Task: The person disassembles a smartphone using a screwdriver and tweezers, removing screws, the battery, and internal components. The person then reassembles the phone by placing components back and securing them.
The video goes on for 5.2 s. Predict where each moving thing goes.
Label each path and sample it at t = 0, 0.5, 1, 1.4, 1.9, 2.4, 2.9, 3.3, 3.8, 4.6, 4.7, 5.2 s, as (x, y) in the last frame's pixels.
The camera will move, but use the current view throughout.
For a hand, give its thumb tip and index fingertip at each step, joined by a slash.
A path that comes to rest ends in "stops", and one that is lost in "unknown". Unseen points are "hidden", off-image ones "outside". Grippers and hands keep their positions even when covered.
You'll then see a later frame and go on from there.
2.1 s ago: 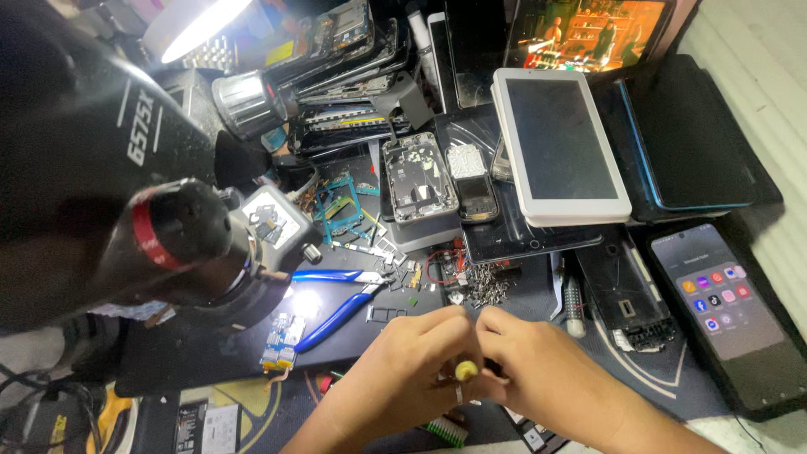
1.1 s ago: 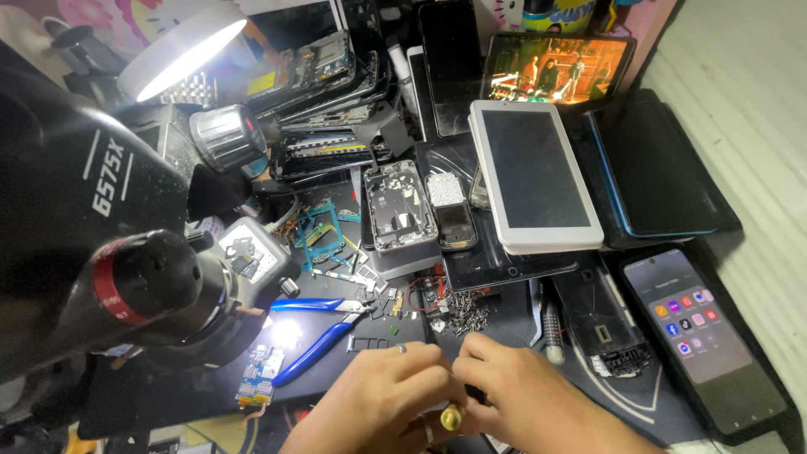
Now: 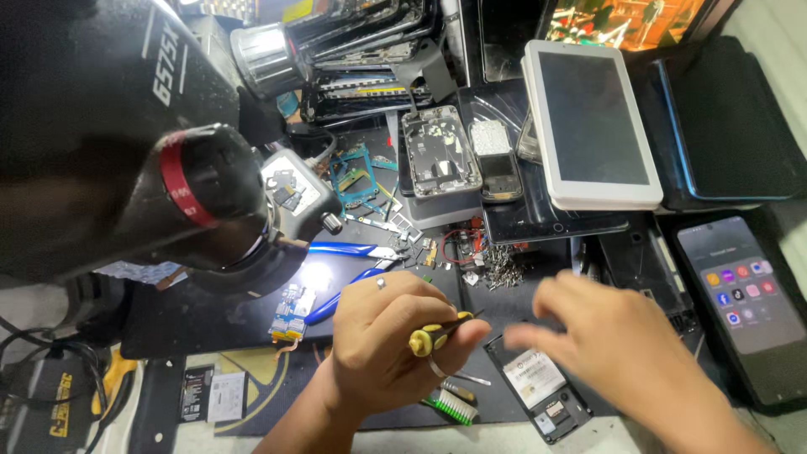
yellow-handled screwdriver: (438, 334) (440, 333) (446, 347) (446, 351) (437, 347) (447, 338) (449, 317) hidden hidden hidden hidden hidden
opened black phone with white label: (537, 385) (537, 385) (537, 385) (537, 385) (537, 385) (514, 369) (526, 351) (528, 357) (527, 354) (515, 345) (514, 346) (517, 356)
left hand: (486, 326)/(449, 317) (482, 323)/(448, 320) (484, 332)/(453, 329) (483, 334)/(455, 330) (481, 329)/(449, 325) (485, 334)/(456, 321) (485, 329)/(463, 298) (471, 323)/(482, 295) (470, 340)/(491, 310) (451, 334)/(471, 319) (447, 340)/(478, 323) (454, 334)/(462, 319)
right hand: (513, 338)/(544, 308) (503, 355)/(500, 328) (507, 353)/(491, 341) (504, 353)/(490, 342) (536, 392)/(555, 338) (533, 392)/(493, 347) (540, 385)/(530, 338) (503, 392)/(522, 340) (501, 395)/(520, 338) (499, 373)/(518, 344) (504, 372)/(515, 332) (498, 364)/(495, 303)

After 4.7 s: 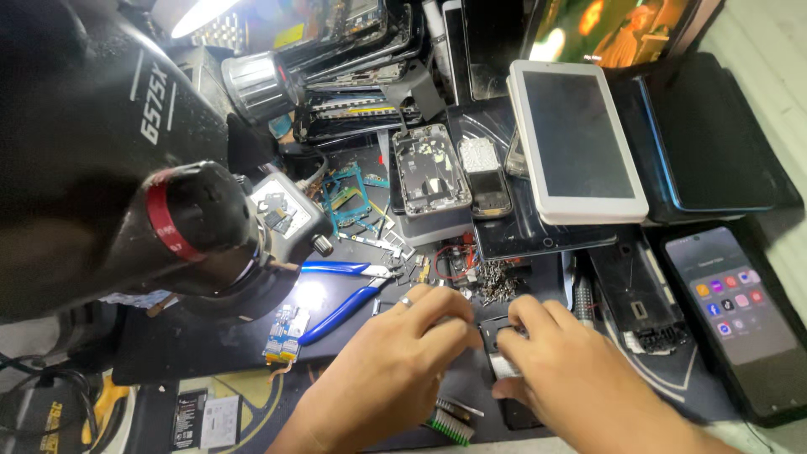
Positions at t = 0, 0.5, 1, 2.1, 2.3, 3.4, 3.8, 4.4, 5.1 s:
yellow-handled screwdriver: hidden hidden (464, 331) (467, 328) (480, 338) (486, 331) hidden hidden hidden
opened black phone with white label: (508, 366) (512, 375) (518, 378) (523, 386) (526, 388) (544, 401) (544, 401) (532, 394) (517, 394)
left hand: (440, 362)/(470, 344) (448, 355)/(455, 340) (440, 360)/(455, 331) (466, 346)/(466, 325) (472, 351)/(472, 336) (479, 346)/(490, 323) (474, 372)/(505, 351) (496, 359)/(497, 336) (472, 348)/(483, 333)
right hand: (500, 392)/(510, 351) (494, 384)/(489, 322) (496, 371)/(493, 327) (494, 361)/(488, 324) (495, 360)/(489, 324) (498, 339)/(497, 329) (515, 362)/(509, 343) (514, 374)/(491, 322) (497, 373)/(489, 328)

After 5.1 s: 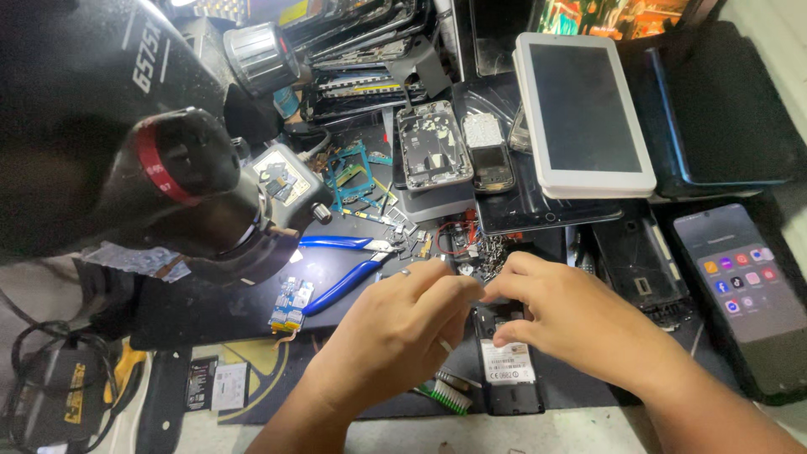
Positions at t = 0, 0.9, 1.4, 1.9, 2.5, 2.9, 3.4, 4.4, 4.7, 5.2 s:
opened black phone with white label: (507, 357) (500, 355) (496, 361) (500, 363) (511, 364) (520, 360) (523, 356) (523, 355) (521, 355) (517, 361)
left hand: (464, 311)/(474, 295) (458, 311)/(468, 286) (456, 340)/(494, 303) (461, 339)/(498, 304) (501, 325)/(506, 320) (491, 330)/(500, 311) (486, 307)/(496, 285) (510, 318)/(514, 291) (515, 317)/(529, 292) (508, 319)/(521, 291)
right hand: (492, 341)/(486, 298) (504, 266)/(493, 242) (498, 334)/(480, 289) (499, 341)/(500, 304) (500, 338)/(499, 308) (503, 335)/(505, 305) (508, 330)/(504, 299) (502, 332)/(511, 305) (501, 332)/(505, 305) (500, 332)/(513, 312)

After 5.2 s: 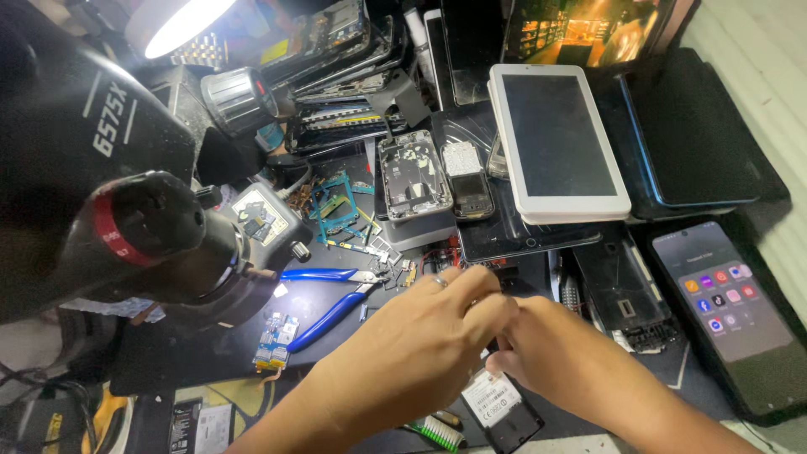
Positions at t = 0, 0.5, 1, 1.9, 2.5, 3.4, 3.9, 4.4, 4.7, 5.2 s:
left hand: (484, 355)/(495, 327) (474, 348)/(484, 329) (477, 338)/(480, 324) (469, 350)/(468, 335) (465, 353)/(468, 334) (456, 353)/(464, 338) (468, 350)/(467, 335) (465, 349)/(465, 337) (460, 338)/(464, 325) (470, 332)/(503, 283)
right hand: (484, 364)/(496, 343) (486, 368)/(499, 343) (480, 368)/(497, 344) (484, 341)/(477, 332) (484, 343)/(482, 328) (477, 335)/(488, 341) (480, 338)/(494, 343) (481, 341)/(495, 345) (476, 349)/(496, 348) (478, 349)/(500, 345)

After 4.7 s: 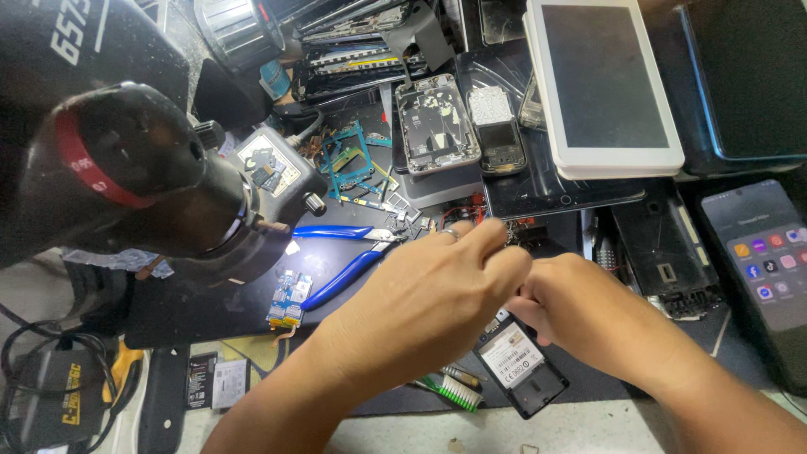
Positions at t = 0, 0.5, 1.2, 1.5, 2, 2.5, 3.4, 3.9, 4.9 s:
opened black phone with white label: (513, 357) (513, 357) (512, 361) (514, 361) (513, 364) (512, 359) (513, 360) (510, 358) (497, 367)
left hand: (494, 295)/(499, 282) (507, 289)/(549, 236) (511, 310)/(511, 297) (503, 318)/(504, 308) (500, 323)/(501, 313) (484, 322)/(484, 310) (487, 333)/(509, 310) (449, 322)/(474, 303) (430, 381)/(446, 347)
right hand: (502, 309)/(524, 309) (504, 308)/(527, 306) (499, 306)/(506, 299) (503, 307)/(513, 299) (491, 298)/(476, 269) (510, 328)/(516, 313) (511, 332)/(499, 300) (506, 333)/(509, 305) (485, 355)/(472, 340)

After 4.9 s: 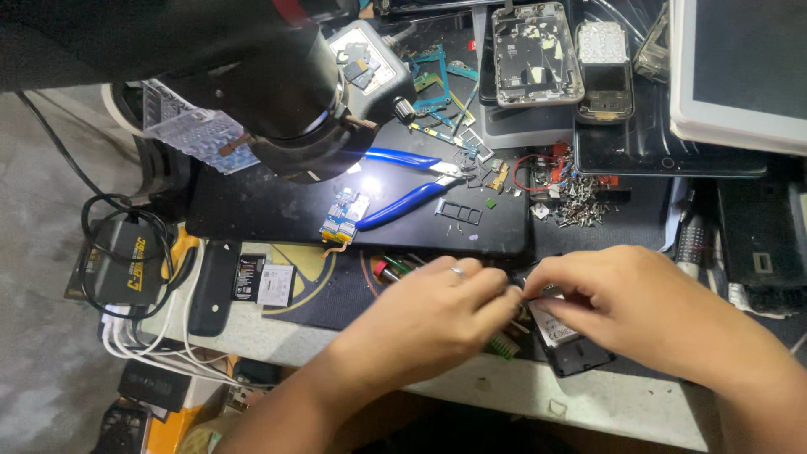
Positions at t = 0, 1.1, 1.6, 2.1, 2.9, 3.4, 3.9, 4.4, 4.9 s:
opened black phone with white label: (562, 325) (572, 286) (572, 286) (573, 322) (574, 323) (576, 321) (582, 347) (583, 349) (578, 332)
metal tweezers: hidden (455, 314) (551, 201) (540, 290) hidden hidden hidden hidden hidden
green toothbrush: (497, 343) (469, 304) (514, 347) stops
left hand: (493, 323)/(516, 293) (403, 339)/(421, 313) (551, 201)/(557, 113) (566, 277)/(635, 225) (548, 284)/(629, 251) (569, 279)/(629, 257) (578, 301)/(563, 284) (602, 305)/(585, 293) (576, 279)/(556, 271)
right hand: (547, 313)/(534, 296) (514, 373)/(509, 341) (567, 270)/(556, 257) (575, 295)/(596, 276) (566, 294)/(582, 265) (578, 295)/(566, 267) (589, 281)/(591, 266) (589, 277)/(599, 277) (587, 277)/(591, 271)

